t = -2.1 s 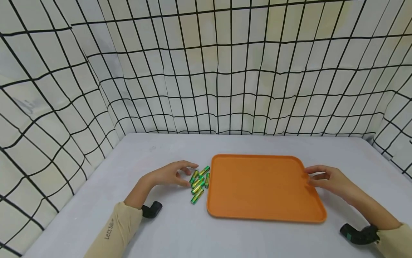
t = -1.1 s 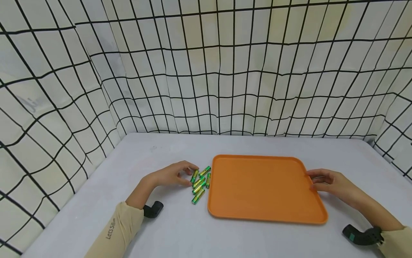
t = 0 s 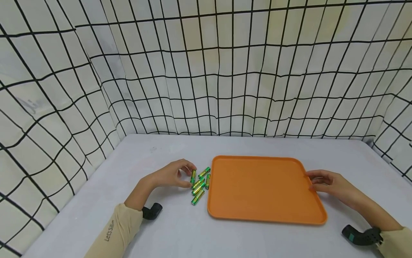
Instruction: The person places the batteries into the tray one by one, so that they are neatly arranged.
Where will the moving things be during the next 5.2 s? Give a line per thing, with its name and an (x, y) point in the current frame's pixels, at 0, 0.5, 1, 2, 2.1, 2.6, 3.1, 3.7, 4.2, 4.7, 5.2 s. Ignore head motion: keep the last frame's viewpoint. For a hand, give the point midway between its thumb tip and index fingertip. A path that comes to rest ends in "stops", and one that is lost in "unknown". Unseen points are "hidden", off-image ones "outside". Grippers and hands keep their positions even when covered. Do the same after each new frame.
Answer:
green and gold battery: (193, 176) (196, 170) (204, 170) (219, 169) (221, 167) (230, 166) (238, 166) (252, 166) (261, 167) (269, 166) (275, 169)
left hand: (186, 178) (189, 172) (196, 171) (212, 169) (213, 168) (223, 167) (230, 167) (243, 167) (253, 167) (261, 167) (267, 168)

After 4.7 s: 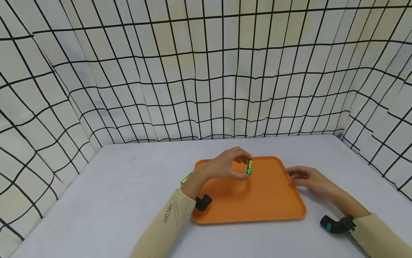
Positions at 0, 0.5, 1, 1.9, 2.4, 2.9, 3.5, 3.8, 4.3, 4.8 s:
green and gold battery: (249, 167) (256, 169) (263, 169) (277, 171) (279, 171) (281, 170) (283, 174) stops
left hand: (242, 168) (248, 169) (255, 169) (268, 171) (272, 172) (273, 171) (274, 174) stops

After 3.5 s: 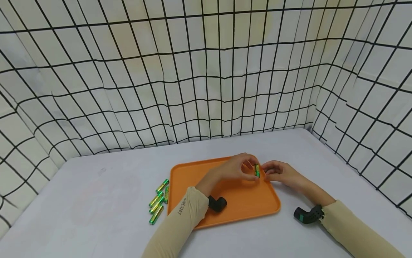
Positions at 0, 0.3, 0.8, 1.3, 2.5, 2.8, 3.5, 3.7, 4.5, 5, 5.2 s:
left hand: (250, 173) (251, 173) (252, 173) (252, 171) (252, 172) (252, 172) (252, 171) (252, 171) (248, 168) (243, 168) (240, 169)

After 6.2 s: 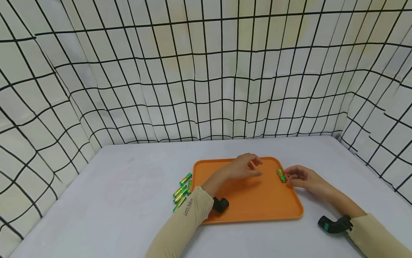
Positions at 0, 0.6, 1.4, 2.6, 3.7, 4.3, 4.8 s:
left hand: (253, 169) (246, 168) (237, 168) (215, 175) (190, 174) (184, 172) (181, 176)

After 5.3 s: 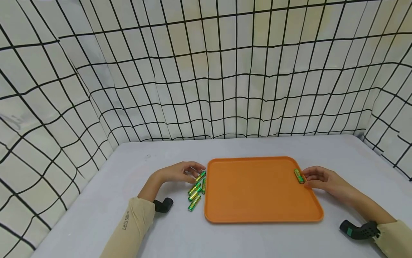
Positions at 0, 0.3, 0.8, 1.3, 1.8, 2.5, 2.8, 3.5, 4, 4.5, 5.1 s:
green and gold battery: (200, 176) (200, 176) (200, 178) (198, 176) (198, 176) (198, 175) (199, 173) (202, 172) (210, 169) (217, 166) (231, 165)
left hand: (193, 175) (193, 176) (193, 178) (191, 177) (191, 176) (190, 175) (192, 174) (195, 172) (202, 170) (209, 166) (224, 164)

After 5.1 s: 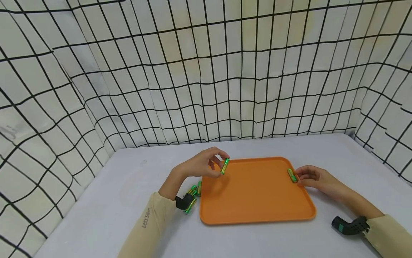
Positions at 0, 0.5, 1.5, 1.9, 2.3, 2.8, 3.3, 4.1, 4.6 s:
green and gold battery: (225, 166) (236, 164) (257, 169) (262, 171) (269, 171) (272, 170) (279, 170) (287, 171) (286, 170)
left hand: (217, 166) (228, 165) (249, 169) (254, 170) (260, 171) (264, 171) (270, 170) (279, 171) (277, 169)

